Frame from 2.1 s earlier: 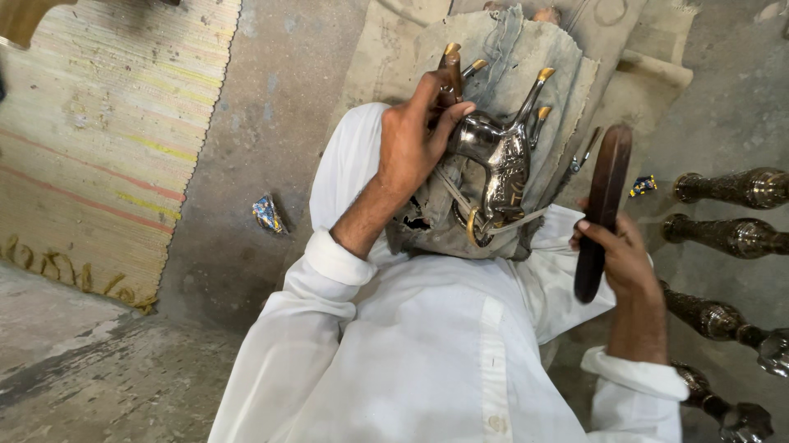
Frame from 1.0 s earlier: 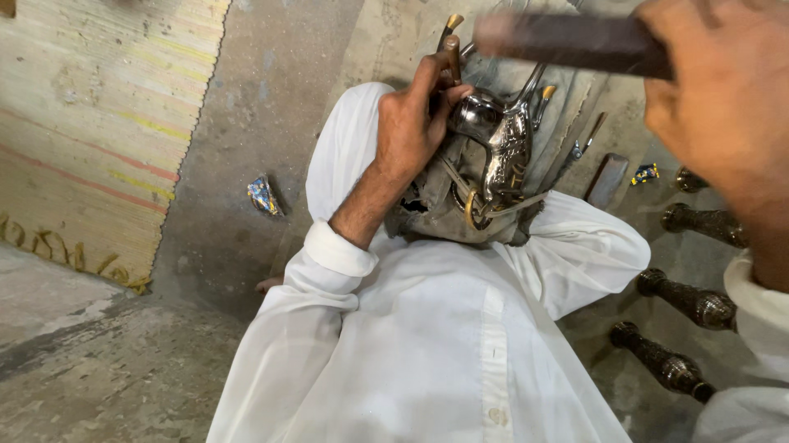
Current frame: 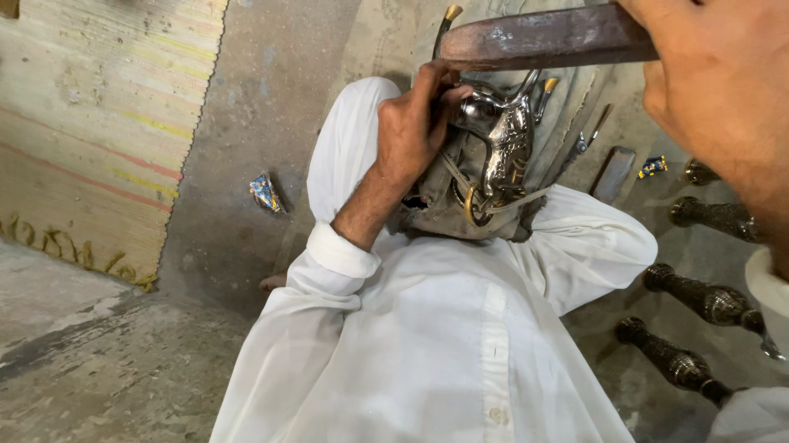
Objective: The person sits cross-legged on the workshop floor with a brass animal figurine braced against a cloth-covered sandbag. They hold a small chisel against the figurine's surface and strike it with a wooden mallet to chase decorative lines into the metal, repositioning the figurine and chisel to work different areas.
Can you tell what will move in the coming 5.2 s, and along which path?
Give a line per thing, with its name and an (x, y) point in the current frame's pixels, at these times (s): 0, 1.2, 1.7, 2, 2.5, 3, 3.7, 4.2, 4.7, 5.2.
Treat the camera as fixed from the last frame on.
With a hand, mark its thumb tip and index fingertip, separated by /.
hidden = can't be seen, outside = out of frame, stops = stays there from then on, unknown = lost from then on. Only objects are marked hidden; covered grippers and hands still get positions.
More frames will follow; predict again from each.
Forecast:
dark brass horned animal figurine: (505, 123) (505, 125) (507, 125) (505, 125) (505, 126) (506, 123) (508, 138) (507, 125) (508, 143) (498, 124)
dark wooden bar mallet: (567, 37) (555, 62) (544, 63) (585, 39) (558, 70) (579, 45) (542, 90) (574, 54) (534, 105) (636, 83)
small wooden-handled chisel: (449, 78) hidden hidden (444, 85) (441, 87) (438, 88) (436, 96) (435, 102) (403, 95) (371, 89)
left hand: (463, 89)/(447, 67) (461, 102)/(449, 87) (463, 101)/(446, 79) (457, 102)/(446, 74) (463, 106)/(448, 93) (458, 102)/(438, 89) (454, 111)/(444, 90) (458, 110)/(440, 95) (450, 123)/(449, 106) (404, 96)/(385, 81)
right hand: (673, 51)/(650, 12) (652, 68)/(631, 32) (660, 73)/(635, 31) (676, 72)/(650, 29) (660, 87)/(635, 43) (668, 79)/(669, 47) (637, 100)/(613, 66) (678, 70)/(662, 35) (623, 119)/(581, 70) (645, 122)/(668, 98)

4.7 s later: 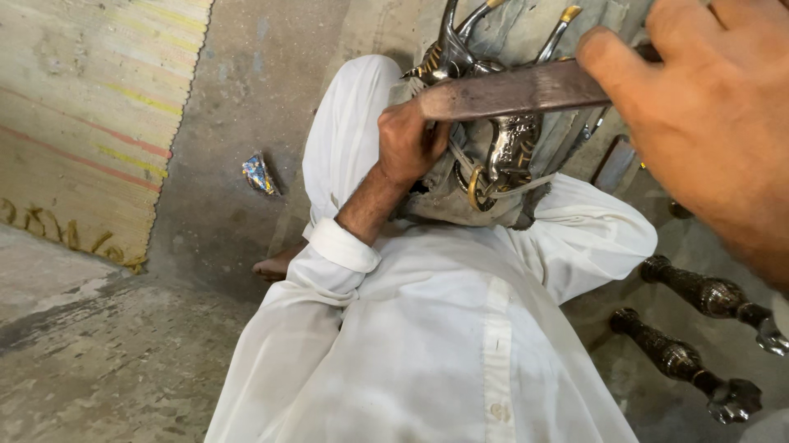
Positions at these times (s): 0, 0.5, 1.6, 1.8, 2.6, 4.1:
dark brass horned animal figurine: (512, 128) (502, 108) stops
dark wooden bar mallet: (542, 87) (648, 68) (551, 180) (551, 180) (551, 180) hidden
small wooden-handled chisel: (404, 75) (370, 67) (346, 36) (327, 71) hidden (487, 33)
beige cord loop: (481, 182) (481, 182) (437, 136) (419, 163) (512, 71) (534, 93)
left hand: (452, 106)/(451, 88) (405, 75)/(385, 59) (359, 11)/(365, 12) (350, 65)/(343, 58) (435, 3)/outside (496, 58)/(503, 27)
right hand: (636, 105)/(596, 51) (655, 110)/(681, 84) (493, 232)/(510, 233) (491, 254)/(504, 261) (565, 106)/(602, 98) (561, 61)/(566, 60)

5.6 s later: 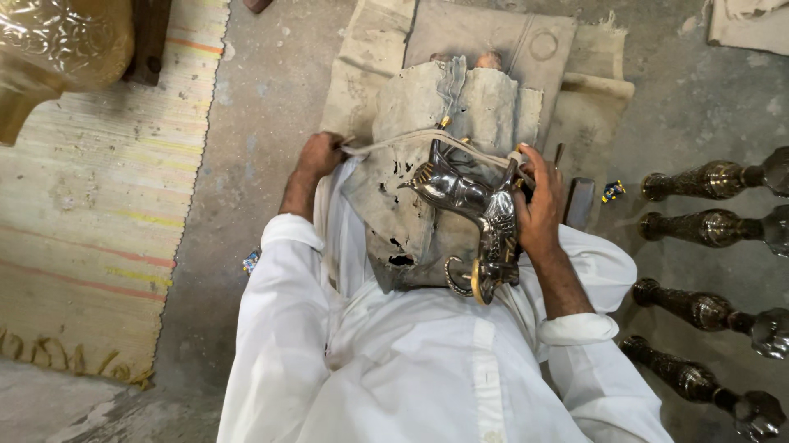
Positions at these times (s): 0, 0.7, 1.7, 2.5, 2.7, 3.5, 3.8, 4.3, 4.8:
dark brass horned animal figurine: (478, 206) (462, 209) (460, 208) (427, 187) (455, 205) stops
small wooden-handled chisel: hidden hidden hidden (448, 231) (538, 180) (513, 155) (507, 152) (507, 151) (514, 151)
beige cord loop: (432, 134) (462, 142) (463, 140) (451, 132) stops
left hand: (359, 145)/(361, 139) (423, 114)/(420, 109) (427, 129)/(424, 119) (456, 249)/(442, 191) (473, 296)/(461, 253) (475, 274)/(461, 253) stops
right hand: (514, 185)/(522, 138) (507, 191)/(529, 150) (522, 207)/(543, 170) (478, 209)/(475, 197) (536, 161)/(551, 141) (466, 173)/(469, 165) (463, 173)/(470, 166) (472, 177)/(471, 172) (480, 178)/(480, 174)

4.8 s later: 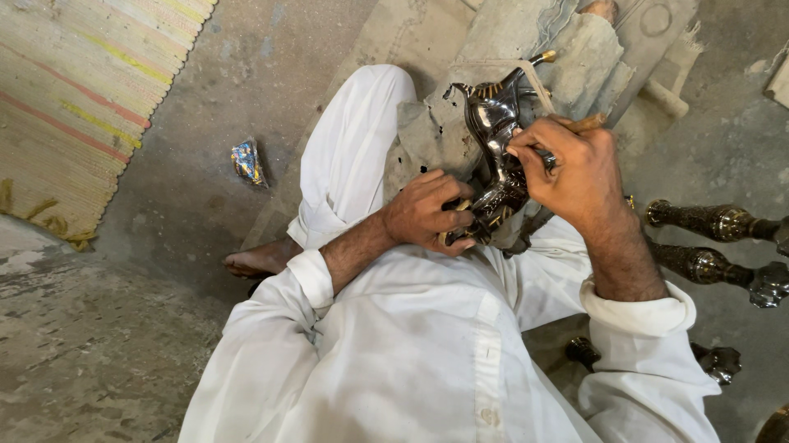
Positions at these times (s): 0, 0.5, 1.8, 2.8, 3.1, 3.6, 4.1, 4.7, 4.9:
small wooden-handled chisel: (567, 129) (571, 138) (562, 111) (568, 108) (550, 106) (552, 104) (560, 113) (556, 114) (562, 110)
left hand: (473, 242)/(469, 217) (473, 243)/(469, 216) (459, 246)/(456, 223) (467, 248)/(465, 224) (471, 248)/(468, 223) (475, 247)/(472, 222) (479, 246)/(475, 223) (486, 246)/(484, 224) (487, 246)/(486, 223)
right hand: (518, 146)/(522, 141) (523, 150)/(525, 149) (522, 124)/(528, 121) (512, 119)/(512, 112) (498, 118)/(501, 110) (503, 122)/(503, 115) (505, 113)/(509, 109) (503, 113)/(507, 111) (510, 115)/(508, 112)

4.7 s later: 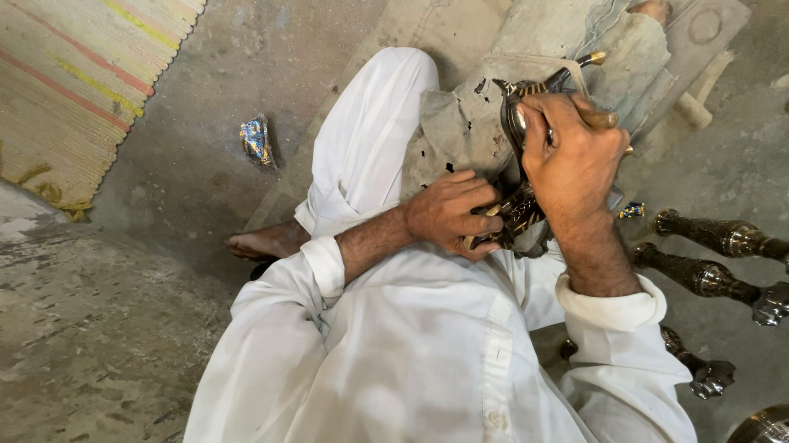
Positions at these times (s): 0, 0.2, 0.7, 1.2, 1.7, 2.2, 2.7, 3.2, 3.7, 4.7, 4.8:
small wooden-handled chisel: (586, 117) (591, 113) (594, 117) (595, 113) (596, 123) (598, 116) (596, 129) (605, 116) (595, 134) (616, 133) (594, 144)
left hand: (495, 244)/(496, 222) (496, 245)/(498, 222) (494, 244)/(495, 223) (494, 244)/(496, 222) (494, 243)/(496, 222) (493, 244)/(496, 221) (495, 243)/(497, 222) (496, 242)/(498, 221) (495, 243)/(497, 222) (479, 227)/(493, 185) (481, 185)/(492, 149)
right hand: (529, 110)/(534, 108) (536, 113)/(535, 109) (532, 111)/(537, 111) (534, 115)/(537, 113) (534, 116)/(538, 115) (541, 118)/(542, 115) (539, 122)/(540, 118) (551, 122)/(550, 117) (543, 128)/(542, 126) (555, 130)/(566, 114) (544, 147)/(571, 106)

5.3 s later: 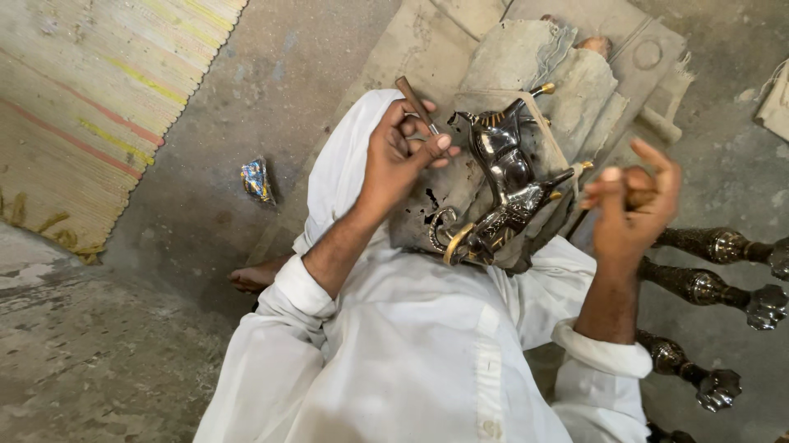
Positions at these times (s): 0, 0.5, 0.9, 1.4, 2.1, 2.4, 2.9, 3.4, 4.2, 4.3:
dark wooden bar mallet: (573, 219) (630, 198) (673, 183) (536, 44) (662, 31) (627, 77) (640, 126) (623, 98) (558, 93) (552, 53)
small wooden-handled chisel: (422, 111) (455, 101) (457, 110) (473, 104) (508, 100) (515, 101) (521, 135) (468, 111) (463, 120) (466, 120)
left hand: (442, 138)/(438, 114) (476, 129)/(467, 101) (478, 131)/(466, 109) (488, 132)/(473, 105) (508, 134)/(502, 95) (508, 137)/(509, 99) (513, 153)/(519, 124) (487, 133)/(475, 113) (487, 136)/(468, 123) (488, 137)/(470, 123)
right hand: (604, 159)/(633, 134) (527, 196)/(517, 192) (628, 181)/(632, 164) (628, 75)/(611, 35) (676, 88)/(668, 31) (702, 127)/(693, 78) (708, 148)/(715, 124) (654, 129)/(677, 89) (644, 73)/(628, 50) (648, 68)/(638, 43)

